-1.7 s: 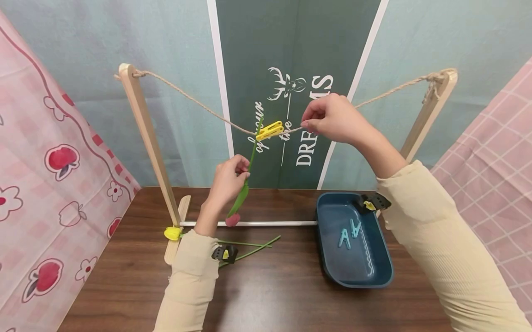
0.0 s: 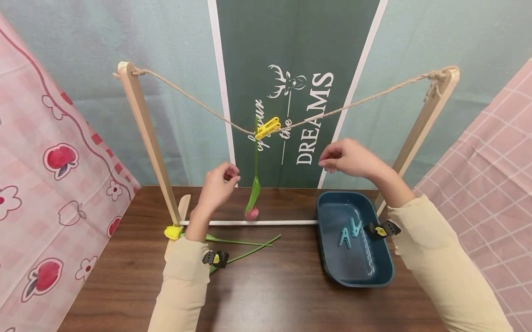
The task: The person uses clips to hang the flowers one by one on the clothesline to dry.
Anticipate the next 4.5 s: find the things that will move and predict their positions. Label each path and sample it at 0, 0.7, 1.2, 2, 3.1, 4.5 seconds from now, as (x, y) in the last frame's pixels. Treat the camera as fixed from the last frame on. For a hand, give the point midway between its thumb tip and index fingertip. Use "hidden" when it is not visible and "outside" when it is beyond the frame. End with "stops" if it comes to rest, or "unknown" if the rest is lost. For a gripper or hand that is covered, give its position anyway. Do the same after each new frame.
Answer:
left hand: (242, 176) (231, 186) (228, 193) (225, 204) (223, 213) (223, 219)
right hand: (328, 165) (342, 185) (346, 196) (351, 214) (350, 227) (353, 232)

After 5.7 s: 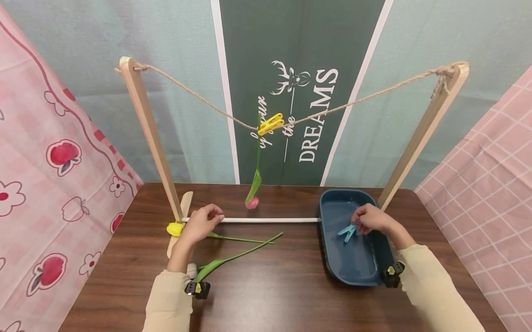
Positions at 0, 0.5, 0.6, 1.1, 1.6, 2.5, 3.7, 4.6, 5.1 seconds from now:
light blue clothespin: (348, 231) (348, 226) (348, 225) (345, 221) (337, 217) (316, 218) (293, 222) (291, 226) (290, 226)
left hand: (226, 217) (227, 218) (228, 218) (230, 217) (238, 218) (257, 222) (281, 227) (290, 227) (291, 228)
right hand: (362, 226) (362, 219) (362, 218) (360, 213) (353, 211) (331, 212) (306, 216) (301, 220) (299, 220)

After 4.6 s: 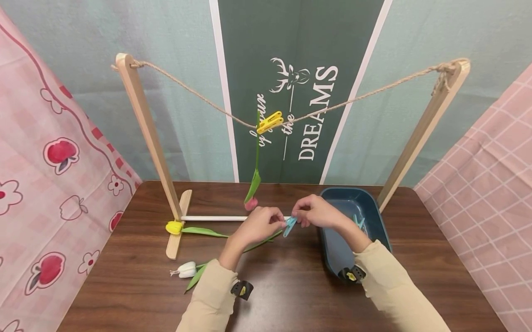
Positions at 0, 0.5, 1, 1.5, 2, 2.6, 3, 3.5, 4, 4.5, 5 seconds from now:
light blue clothespin: (290, 225) (289, 225) (286, 220) (284, 214) (283, 212) (281, 219) stops
left hand: (289, 226) (290, 226) (286, 223) (284, 218) (285, 217) (285, 214) (282, 217) (280, 214) (279, 214) (280, 217) (279, 220)

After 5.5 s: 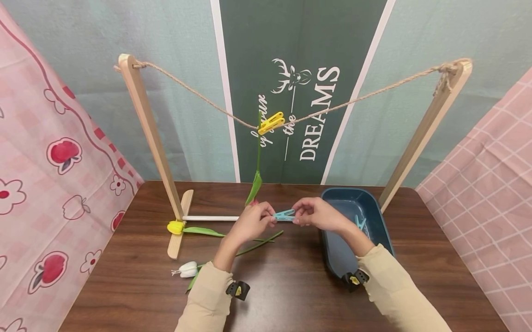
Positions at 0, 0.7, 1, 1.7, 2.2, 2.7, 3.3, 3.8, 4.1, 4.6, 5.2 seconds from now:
light blue clothespin: (284, 216) (284, 215) (285, 215) (289, 212) (294, 211) (294, 212) (296, 213) stops
left hand: (279, 220) (279, 221) (280, 221) (272, 222) (257, 235) (250, 245) (248, 252) (246, 255) (245, 255) (244, 254) (245, 243)
right hand: (300, 218) (300, 217) (301, 217) (305, 214) (312, 212) (313, 212) stops

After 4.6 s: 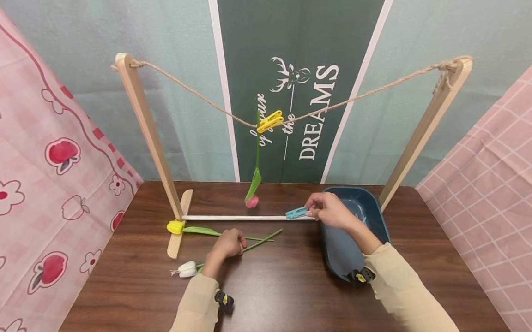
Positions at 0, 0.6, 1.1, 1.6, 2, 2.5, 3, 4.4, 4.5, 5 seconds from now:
light blue clothespin: (297, 213) (298, 214) (300, 213) (301, 212) (301, 212) (303, 212) (304, 213) (307, 216) stops
white tulip: (229, 255) (231, 247) (236, 241) (241, 235) (245, 231) (248, 228) (254, 222) (267, 195) (267, 193) (269, 185)
left hand: (244, 253) (245, 243) (250, 233) (255, 227) (257, 223) (260, 219) (266, 214) (275, 188) (276, 186) (278, 177)
right hand: (314, 214) (316, 215) (319, 214) (321, 212) (319, 212) (320, 212) (322, 213) (324, 216) stops

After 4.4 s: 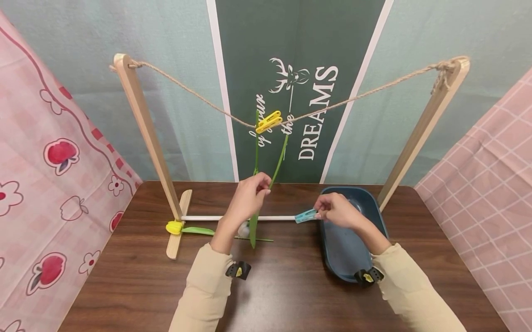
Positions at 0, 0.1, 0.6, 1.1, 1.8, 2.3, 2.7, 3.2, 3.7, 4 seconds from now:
light blue clothespin: (306, 216) (306, 216) (307, 217) (308, 217) (308, 217) (309, 217) (308, 213) (305, 203) (303, 190) (302, 178)
white tulip: (266, 195) (266, 193) (268, 184) (271, 176) (272, 172) (274, 168) (274, 165) stops
left hand: (275, 188) (275, 187) (277, 178) (277, 171) (280, 166) (281, 162) (281, 160) stops
right hand: (323, 216) (323, 216) (324, 217) (326, 217) (325, 217) (326, 217) (325, 212) (324, 203) (321, 188) (323, 176)

